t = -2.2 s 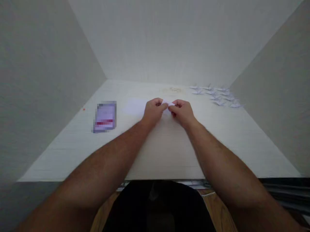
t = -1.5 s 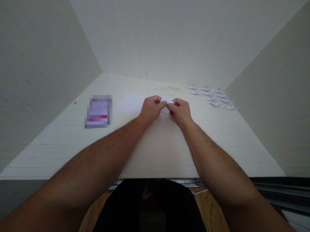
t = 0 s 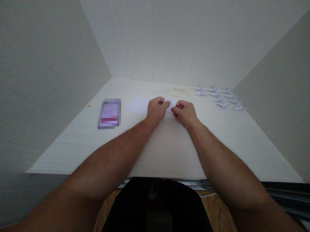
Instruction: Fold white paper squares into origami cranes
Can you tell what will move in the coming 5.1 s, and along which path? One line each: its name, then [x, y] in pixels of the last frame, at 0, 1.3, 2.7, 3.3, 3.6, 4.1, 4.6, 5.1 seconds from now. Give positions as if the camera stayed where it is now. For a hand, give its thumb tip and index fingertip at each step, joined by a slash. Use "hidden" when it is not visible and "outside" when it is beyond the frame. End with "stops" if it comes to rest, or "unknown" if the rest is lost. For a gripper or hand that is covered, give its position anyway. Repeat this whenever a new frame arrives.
left hand: [170, 102]/[166, 106] [173, 107]/[168, 110] [166, 99]/[165, 102] [166, 97]/[164, 101] [173, 99]/[170, 101] [172, 106]/[170, 96] [173, 106]/[171, 105] [171, 105]/[169, 106]
right hand: [171, 110]/[175, 110] [175, 106]/[176, 107] [170, 109]/[172, 106] [173, 107]/[172, 105] [174, 103]/[175, 102] [174, 105]/[176, 98] [174, 104]/[175, 104] [175, 103]/[175, 102]

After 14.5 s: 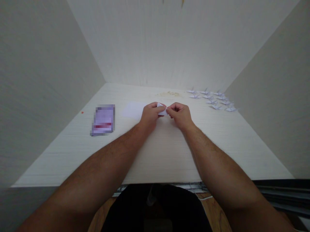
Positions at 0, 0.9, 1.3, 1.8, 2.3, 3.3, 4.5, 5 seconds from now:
partly folded white paper square: [163, 110] [164, 111] [164, 111] [169, 112] [166, 109] [162, 109] [164, 111] [164, 111]
left hand: [167, 107]/[165, 108] [166, 103]/[166, 107] [166, 105]/[163, 109] [169, 110]/[166, 111] [166, 108]/[162, 109] [164, 108]/[159, 110] [165, 111]/[161, 114] [166, 112]/[161, 114]

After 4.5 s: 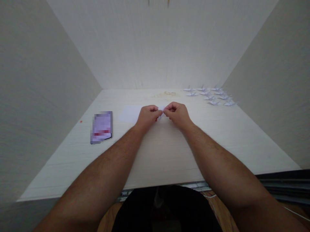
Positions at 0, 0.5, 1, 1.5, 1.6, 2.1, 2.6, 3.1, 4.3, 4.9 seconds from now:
left hand: [163, 112]/[159, 115] [163, 113]/[159, 116] [163, 113]/[160, 116] [163, 113]/[160, 114] [163, 112]/[160, 112] [163, 113]/[161, 114] [163, 110]/[159, 113] [163, 110]/[160, 113] [161, 107]/[159, 111] [161, 106]/[158, 111]

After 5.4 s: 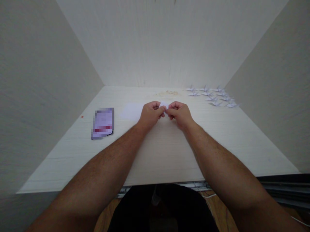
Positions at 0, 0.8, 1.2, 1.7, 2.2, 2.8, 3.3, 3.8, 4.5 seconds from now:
right hand: [165, 111]/[169, 110] [168, 108]/[169, 108] [167, 105]/[171, 110] [167, 111]/[168, 114] stops

